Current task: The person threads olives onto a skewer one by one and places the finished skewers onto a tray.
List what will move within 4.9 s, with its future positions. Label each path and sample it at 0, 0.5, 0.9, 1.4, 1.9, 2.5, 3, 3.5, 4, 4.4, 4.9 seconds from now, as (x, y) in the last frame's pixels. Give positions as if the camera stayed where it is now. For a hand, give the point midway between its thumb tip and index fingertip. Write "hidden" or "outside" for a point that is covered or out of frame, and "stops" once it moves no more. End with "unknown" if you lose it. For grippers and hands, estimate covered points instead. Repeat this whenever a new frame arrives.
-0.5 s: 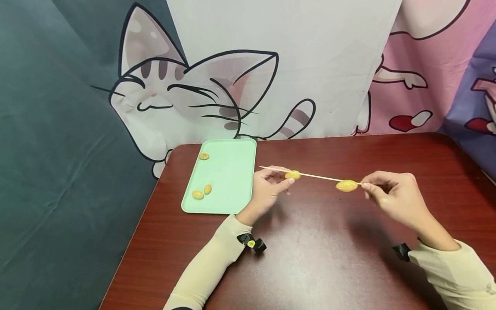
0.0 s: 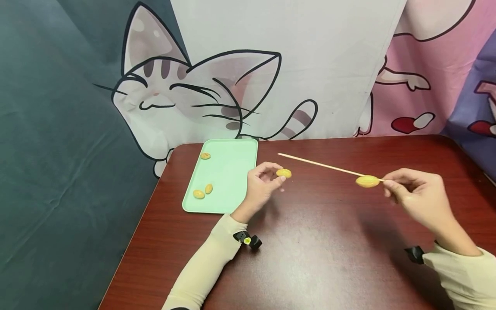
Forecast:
thin wooden skewer: (335, 168) (344, 173) (345, 173) (346, 177) (348, 181) (348, 184) stops
large yellow olive: (367, 182) (378, 185) (379, 185) (380, 188) (383, 189) (382, 192) stops
right hand: (385, 185) (398, 187) (398, 188) (399, 189) (403, 191) (403, 193) stops

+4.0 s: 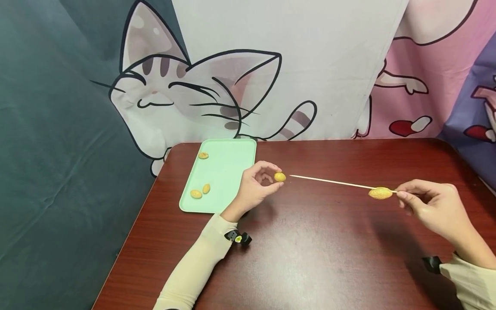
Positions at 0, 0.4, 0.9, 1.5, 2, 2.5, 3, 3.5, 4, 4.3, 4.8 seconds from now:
thin wooden skewer: (346, 184) (346, 185) (344, 187) (346, 187) (346, 188) (346, 189) (343, 191) (344, 190) (343, 191) (338, 194) (371, 181)
large yellow olive: (381, 193) (380, 194) (379, 194) (381, 195) (381, 196) (381, 197) (379, 197) (379, 197) (379, 199) (374, 200) (408, 193)
yellow olive: (280, 177) (279, 179) (281, 180) (284, 182) (284, 183) (282, 184) (280, 185) (280, 187) (280, 186) (283, 187) (263, 167)
left hand: (280, 178) (281, 179) (281, 181) (283, 186) (283, 184) (282, 181) (281, 182) (281, 181) (281, 184) (284, 187) (262, 164)
right hand: (400, 196) (399, 196) (399, 197) (402, 197) (401, 198) (401, 198) (399, 199) (400, 200) (398, 199) (395, 200) (431, 193)

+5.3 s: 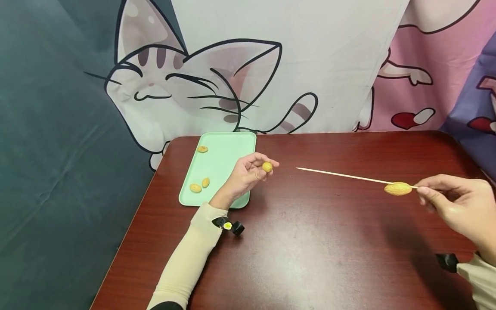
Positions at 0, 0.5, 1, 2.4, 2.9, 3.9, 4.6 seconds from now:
thin wooden skewer: (360, 177) (354, 180) (343, 182) (341, 191) (339, 192) stops
large yellow olive: (398, 189) (393, 192) (381, 191) (377, 199) (375, 200) (371, 201) (372, 197)
yellow olive: (267, 167) (273, 172) (274, 175) (279, 185) stops
left hand: (268, 168) (275, 173) (277, 175) (281, 186) (282, 188) stops
right hand: (422, 190) (417, 192) (404, 192) (398, 200) (394, 201) (390, 202) (389, 196)

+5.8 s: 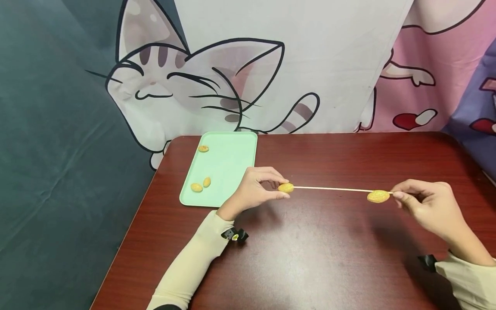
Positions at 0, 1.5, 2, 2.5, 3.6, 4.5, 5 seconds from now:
thin wooden skewer: (342, 189) (344, 188) (345, 191) (348, 193) (342, 190) (334, 193) (322, 191)
large yellow olive: (378, 196) (381, 197) (381, 201) (386, 203) (378, 202) (370, 204) (358, 203)
left hand: (289, 190) (284, 183) (285, 184) (280, 181) (286, 180) (290, 188) (289, 188)
right hand: (396, 197) (405, 197) (400, 197) (410, 202) (396, 203) (387, 206) (374, 204)

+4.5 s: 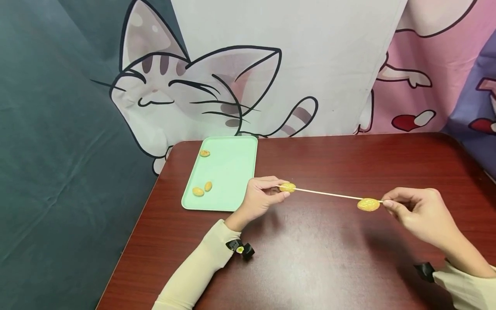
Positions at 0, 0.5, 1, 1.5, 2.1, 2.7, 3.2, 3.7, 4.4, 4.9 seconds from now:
thin wooden skewer: (332, 195) (321, 193) (311, 190) (307, 188) (306, 189) (303, 190) (301, 189) (301, 189) (299, 184) (303, 180)
large yellow olive: (368, 205) (356, 203) (344, 199) (338, 197) (334, 198) (330, 199) (325, 198) (322, 197) (316, 193) (323, 187)
yellow olive: (288, 187) (287, 188) (288, 186) (290, 185) (295, 188) (300, 190) (300, 190) (301, 189) (297, 184) (302, 181)
left hand: (289, 190) (288, 190) (289, 189) (291, 188) (297, 190) (303, 193) (302, 192) (303, 193) (298, 187) (298, 188)
right hand: (385, 206) (372, 204) (359, 200) (353, 197) (348, 199) (345, 200) (339, 199) (337, 198) (329, 199) (336, 188)

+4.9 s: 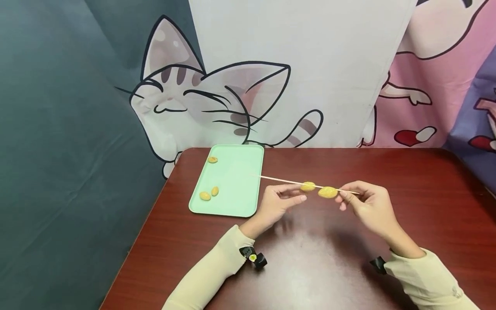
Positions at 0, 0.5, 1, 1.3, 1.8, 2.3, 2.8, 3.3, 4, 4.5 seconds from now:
thin wooden skewer: (308, 185) (310, 183) (313, 186) (312, 188) (313, 192) (314, 193) (318, 194) (319, 194) (326, 192) (328, 192)
large yellow olive: (328, 193) (333, 192) (337, 195) (337, 197) (337, 199) (339, 199) (344, 201) (346, 202) (353, 200) (356, 200)
yellow olive: (308, 186) (313, 186) (316, 189) (316, 191) (317, 194) (318, 194) (322, 196) (324, 196) (331, 194) (334, 194)
yellow olive: (215, 191) (215, 191) (215, 191) (216, 191) (230, 184) (247, 183) (257, 187) (259, 184) (265, 184) (266, 183)
left hand: (303, 193) (250, 188) (218, 188) (215, 190) (232, 184) (248, 184) (256, 190) (259, 184) (263, 184) (267, 185)
right hand: (340, 194) (346, 193) (350, 196) (349, 197) (349, 200) (352, 200) (357, 201) (359, 201) (367, 200) (369, 200)

